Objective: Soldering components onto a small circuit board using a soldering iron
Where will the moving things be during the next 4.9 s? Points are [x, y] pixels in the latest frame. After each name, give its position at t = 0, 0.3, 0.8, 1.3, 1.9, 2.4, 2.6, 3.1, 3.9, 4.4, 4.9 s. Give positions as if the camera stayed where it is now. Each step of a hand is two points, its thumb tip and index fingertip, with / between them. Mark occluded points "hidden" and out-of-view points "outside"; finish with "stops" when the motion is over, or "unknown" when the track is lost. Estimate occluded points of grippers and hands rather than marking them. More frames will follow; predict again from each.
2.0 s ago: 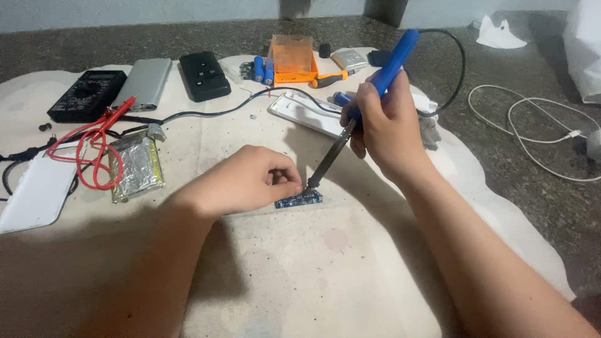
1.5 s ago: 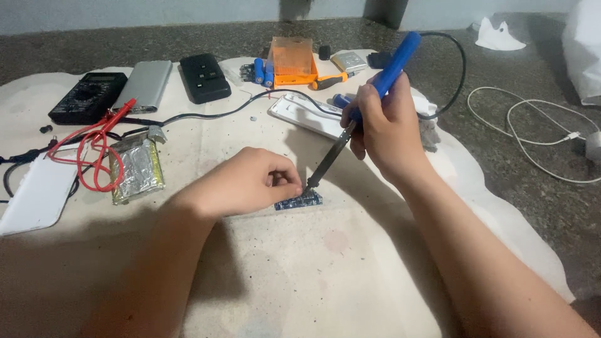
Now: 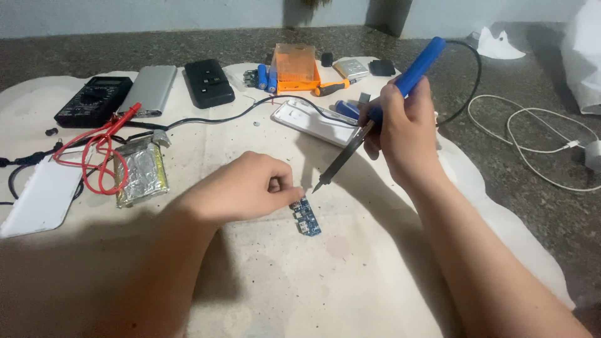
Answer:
blue-handled soldering iron: [376, 113] [377, 114] [377, 115] [368, 120] [362, 120] stops
small blue circuit board: [304, 216] [304, 214] [306, 202] stops
left hand: [293, 192]/[283, 202] [278, 211]/[307, 194] [305, 224]/[289, 208] [301, 218]/[294, 204] stops
right hand: [386, 87]/[388, 83] [388, 88]/[390, 84] [388, 88]/[391, 84] [375, 95]/[378, 92] [368, 95]/[370, 92] stops

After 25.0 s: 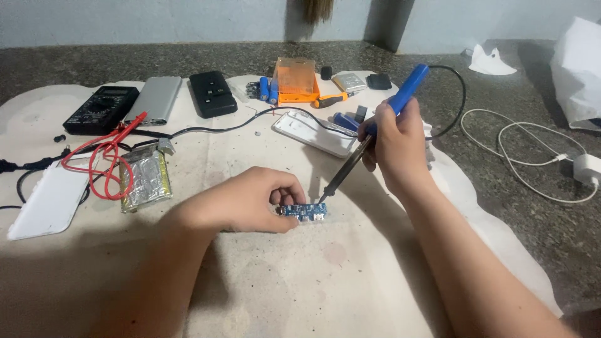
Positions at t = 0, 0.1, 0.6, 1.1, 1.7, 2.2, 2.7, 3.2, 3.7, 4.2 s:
small blue circuit board: [303, 211] [303, 211] [303, 212] [303, 212] [302, 214] [309, 220] [310, 233] [309, 232] [314, 223] [315, 222]
left hand: [295, 224]/[299, 209] [296, 225]/[300, 209] [294, 225]/[298, 210] [296, 223]/[299, 209] [298, 224]/[296, 213] [302, 224]/[297, 220] [299, 241]/[286, 238] [297, 258]/[312, 215] [315, 257]/[316, 209] [314, 251]/[310, 205]

